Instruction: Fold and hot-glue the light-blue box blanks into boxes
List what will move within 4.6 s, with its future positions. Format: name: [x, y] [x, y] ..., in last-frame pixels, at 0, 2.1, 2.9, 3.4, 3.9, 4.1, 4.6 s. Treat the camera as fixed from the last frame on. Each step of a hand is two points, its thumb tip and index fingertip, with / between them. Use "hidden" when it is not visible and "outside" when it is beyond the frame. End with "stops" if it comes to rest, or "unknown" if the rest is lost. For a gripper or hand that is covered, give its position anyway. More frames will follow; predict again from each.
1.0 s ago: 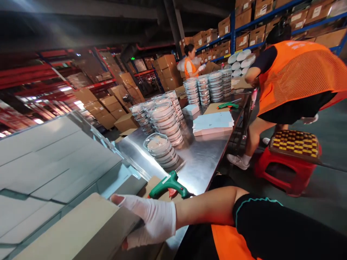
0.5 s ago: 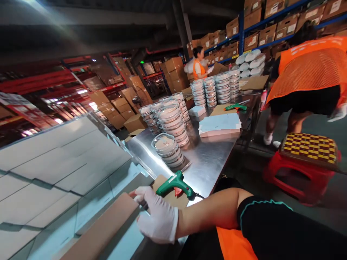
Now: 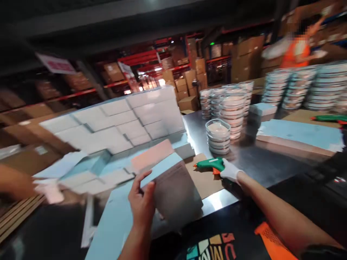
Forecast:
green hot glue gun: [213, 165] [206, 170] stops
light-blue cardboard box: [171, 184] [187, 187] [176, 173] [171, 168] [180, 177] [185, 181] [179, 193]
round clear glass lid: [218, 129] [218, 129] [211, 129] [209, 122] hidden hidden hidden
left hand: [146, 184]/[144, 179] [175, 180]/[168, 175] unknown

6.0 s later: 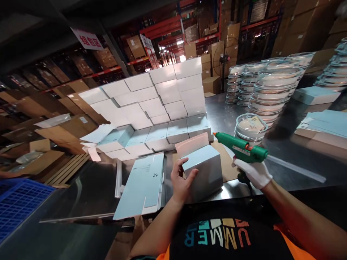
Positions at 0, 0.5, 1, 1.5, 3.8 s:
light-blue cardboard box: [202, 170] [203, 170] [203, 173] [206, 170] [135, 133]
light-blue cardboard box: [141, 185] [141, 185] [141, 185] [141, 185] [208, 163]
left hand: [195, 168]/[187, 160] [192, 166]/[188, 158] [195, 172]/[191, 162] [196, 185]/[177, 152] [210, 171]/[178, 145]

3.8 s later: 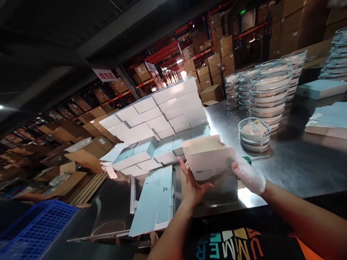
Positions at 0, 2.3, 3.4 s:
green hot glue gun: [247, 160] [244, 152] [242, 163]
light-blue cardboard box: [213, 172] [198, 183] [209, 183]
left hand: [214, 179]/[182, 156] [194, 176]/[187, 166] [197, 178]/[195, 172]

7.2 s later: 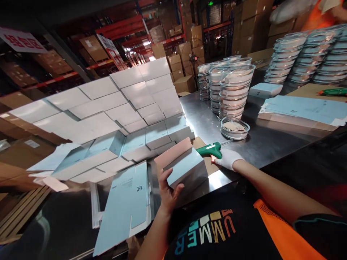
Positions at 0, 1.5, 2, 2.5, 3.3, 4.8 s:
green hot glue gun: [211, 150] hidden [219, 142] [215, 149] stops
light-blue cardboard box: [183, 170] [177, 172] [176, 170] [176, 170] [150, 174] [124, 136]
left hand: [181, 184]/[170, 171] [182, 170]/[172, 162] [176, 173]/[169, 162] [176, 177]/[172, 165] [177, 178]/[178, 168] unknown

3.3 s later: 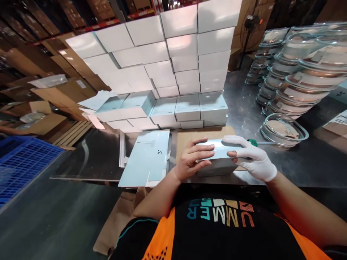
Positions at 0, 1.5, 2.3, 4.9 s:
light-blue cardboard box: [216, 155] [165, 98] stops
light-blue cardboard box: [146, 157] hidden [257, 174] [249, 167]
right hand: [232, 159]/[227, 157] [215, 159]/[210, 149] [278, 172]/[230, 129] [260, 135]/[247, 120]

